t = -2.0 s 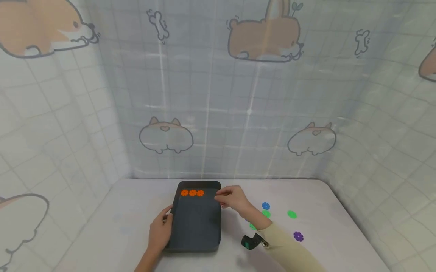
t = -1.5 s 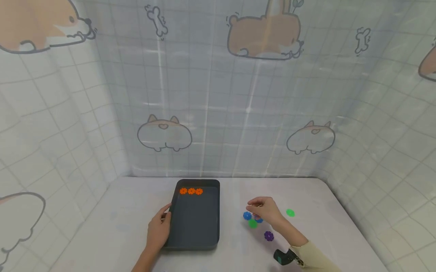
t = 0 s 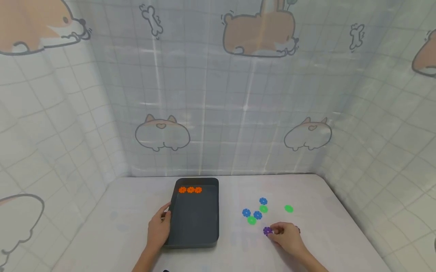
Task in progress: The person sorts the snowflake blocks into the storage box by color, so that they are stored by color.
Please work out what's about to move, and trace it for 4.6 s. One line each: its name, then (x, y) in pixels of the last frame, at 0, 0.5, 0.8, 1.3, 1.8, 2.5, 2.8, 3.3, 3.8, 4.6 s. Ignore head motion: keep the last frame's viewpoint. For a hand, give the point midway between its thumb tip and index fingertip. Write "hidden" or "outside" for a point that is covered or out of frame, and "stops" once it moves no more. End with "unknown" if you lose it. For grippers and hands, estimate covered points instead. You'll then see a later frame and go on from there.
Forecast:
purple snowflake block: (268, 230) (265, 231) (253, 229) (229, 225) (209, 219) (192, 207) (190, 204) (188, 201) (186, 195) (181, 198)
right hand: (264, 235) (262, 234) (251, 230) (227, 225) (205, 219) (187, 207) (185, 202) (183, 199) (181, 194) (176, 197)

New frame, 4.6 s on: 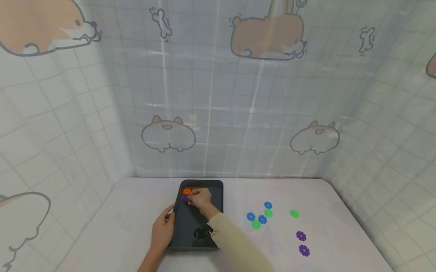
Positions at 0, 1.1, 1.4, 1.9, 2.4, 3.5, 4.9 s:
right hand: (181, 198) (180, 199) (180, 199) (180, 199) (179, 200) (178, 200) (269, 225)

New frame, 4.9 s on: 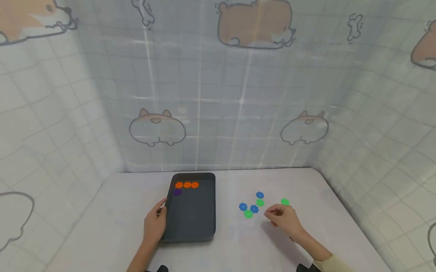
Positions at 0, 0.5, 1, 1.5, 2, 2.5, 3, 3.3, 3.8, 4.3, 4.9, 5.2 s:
purple snowflake block: (294, 238) (294, 238) (294, 236) (292, 236) (272, 232) (240, 222) (217, 213) (206, 208) (199, 202) (191, 197) (188, 194) (185, 194)
right hand: (260, 216) (290, 230) (290, 238) (288, 239) (268, 231) (235, 220) (211, 211) (200, 206) (192, 199) (186, 196) (182, 193) (180, 192)

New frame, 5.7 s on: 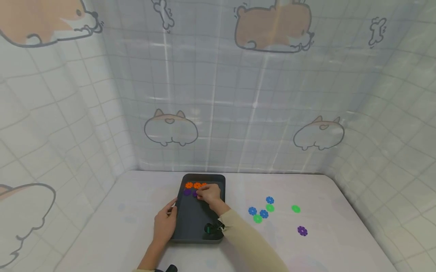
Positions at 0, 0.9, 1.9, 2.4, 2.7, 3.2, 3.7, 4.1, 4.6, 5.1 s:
right hand: (191, 193) (190, 193) (189, 193) (189, 193) (189, 193) (189, 194) (190, 194) (196, 196) (242, 200) (285, 207)

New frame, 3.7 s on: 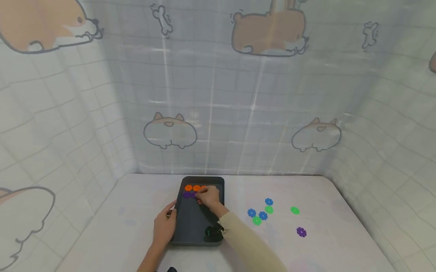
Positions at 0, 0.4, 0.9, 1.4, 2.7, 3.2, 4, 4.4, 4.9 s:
purple snowflake block: (301, 232) (301, 232) (301, 232) (301, 232) (301, 231) (301, 230) (285, 228) (269, 224) (246, 216)
right hand: (189, 196) (195, 197) (241, 201) (284, 208) (300, 233) (299, 234) (283, 228) (267, 224) (242, 216)

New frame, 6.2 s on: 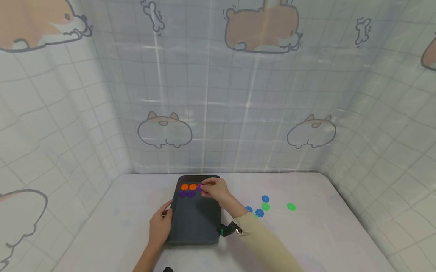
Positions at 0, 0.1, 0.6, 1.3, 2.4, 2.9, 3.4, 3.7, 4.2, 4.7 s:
right hand: (195, 187) (193, 185) (194, 189) (192, 195) stops

